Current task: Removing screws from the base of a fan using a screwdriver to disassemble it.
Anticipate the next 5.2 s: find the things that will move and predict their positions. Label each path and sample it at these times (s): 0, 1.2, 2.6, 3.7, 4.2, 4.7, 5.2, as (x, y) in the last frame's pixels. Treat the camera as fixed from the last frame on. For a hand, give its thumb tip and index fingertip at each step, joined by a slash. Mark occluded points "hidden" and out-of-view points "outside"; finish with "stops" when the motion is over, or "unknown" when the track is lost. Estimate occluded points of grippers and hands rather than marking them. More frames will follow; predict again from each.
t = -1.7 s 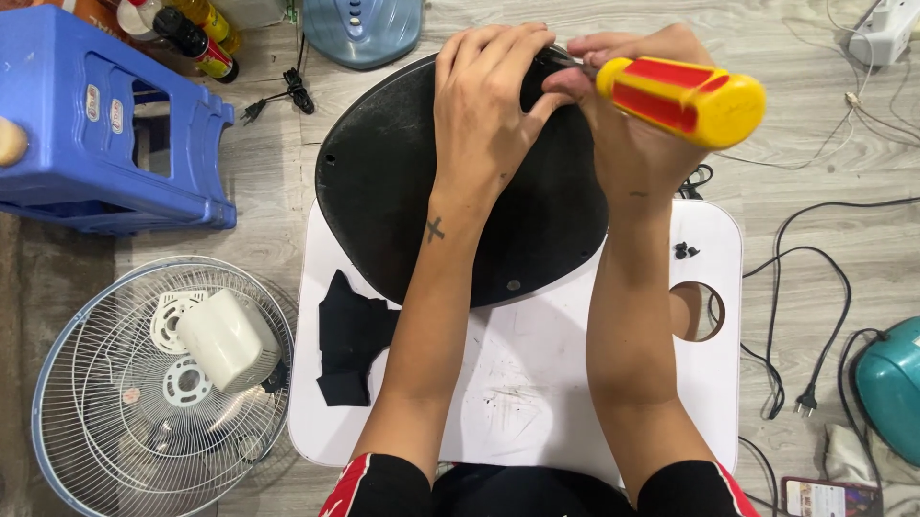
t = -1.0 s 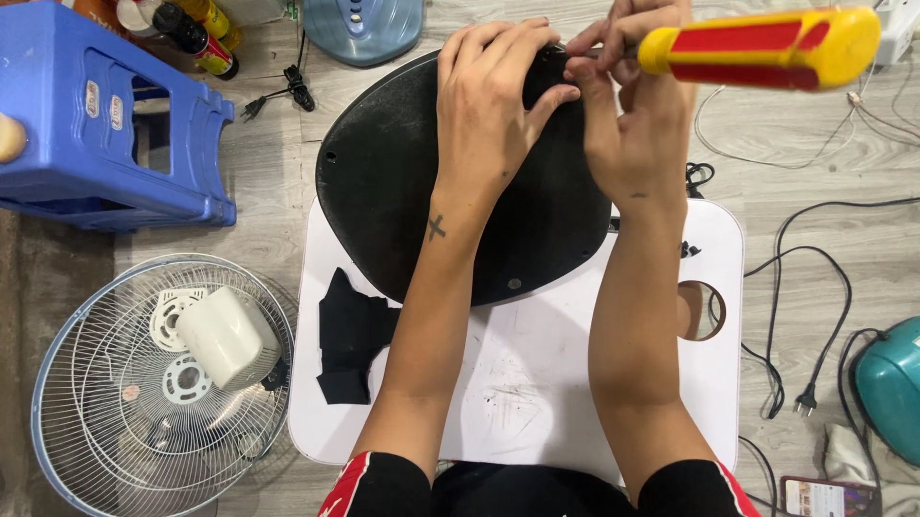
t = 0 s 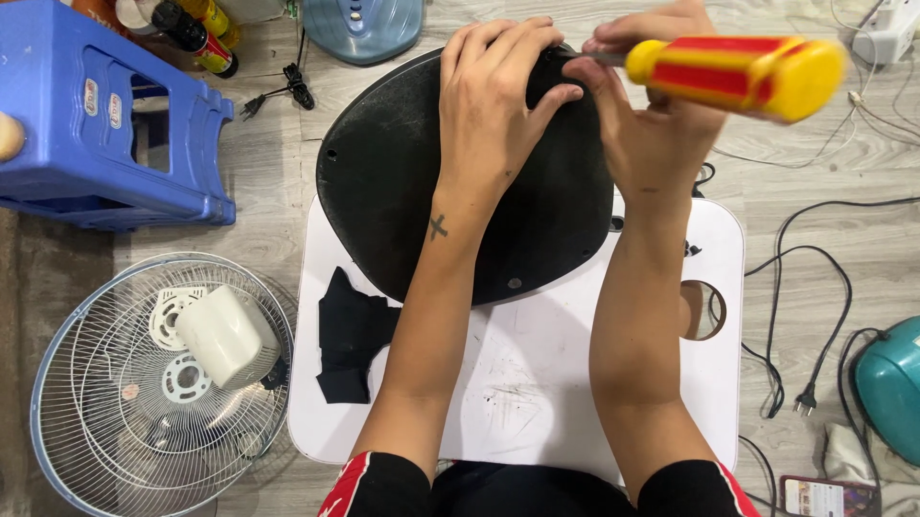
red and yellow screwdriver: (661, 65) (651, 64) (677, 83) (687, 92) (680, 88) (679, 91) (658, 102)
left hand: (572, 91)/(556, 35) (581, 79)/(566, 36) (566, 73)/(564, 43) stops
right hand: (566, 50)/(607, 34) (580, 60)/(591, 37) (738, 124)/(850, 46) (693, 109)/(818, 92) (681, 100)/(792, 90) (686, 99)/(800, 89) (613, 138)/(721, 100)

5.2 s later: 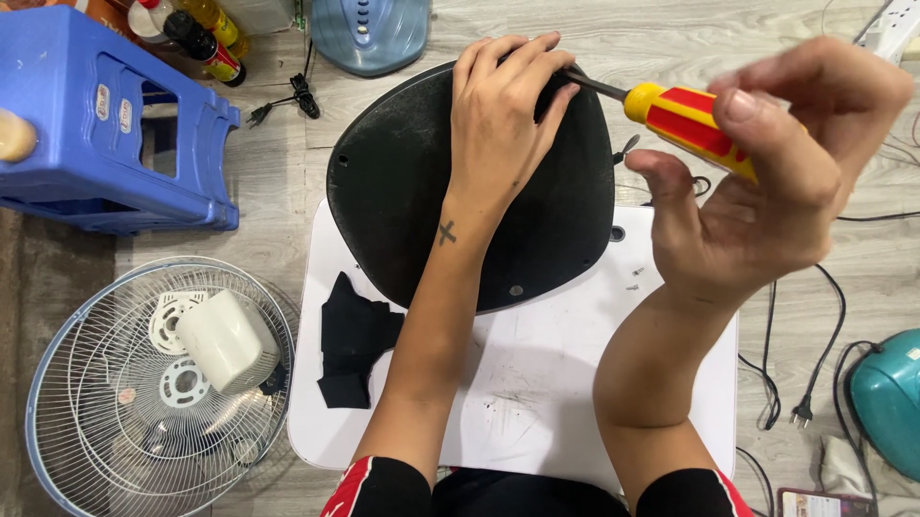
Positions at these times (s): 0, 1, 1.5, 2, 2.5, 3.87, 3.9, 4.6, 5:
red and yellow screwdriver: (661, 109) (644, 105) (629, 90) (650, 78) (638, 86) (665, 89) (659, 86) (682, 73) (658, 79)
right hand: (617, 143)/(722, 107) (570, 98)/(612, 57) (585, 84)/(610, 58) (575, 89)/(608, 46) (601, 84)/(605, 63) (566, 73)/(602, 62) (561, 76)/(601, 62) (592, 69)/(610, 69) (573, 71)/(604, 53)

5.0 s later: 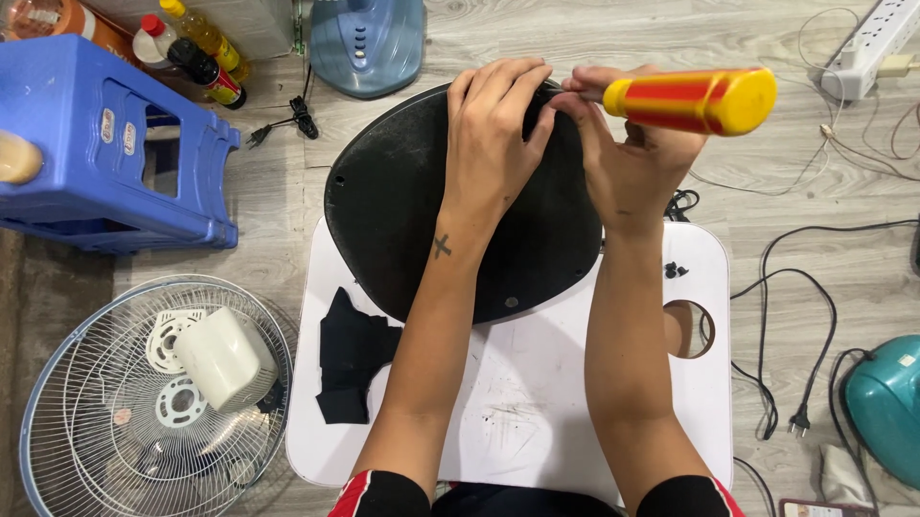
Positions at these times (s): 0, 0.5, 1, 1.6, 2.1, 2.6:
red and yellow screwdriver: (632, 98) (657, 82) (623, 106) (795, 75) (644, 137) (632, 146)
left hand: (547, 109)/(547, 68) (549, 109)/(549, 71) (546, 107)/(545, 67) (546, 99)/(534, 61) (560, 115)/(542, 66) (494, 100)/(490, 59)
right hand: (555, 92)/(582, 76) (581, 94)/(585, 84) (563, 97)/(571, 88) (709, 121)/(712, 83) (599, 173)/(592, 160) (601, 176)/(592, 152)

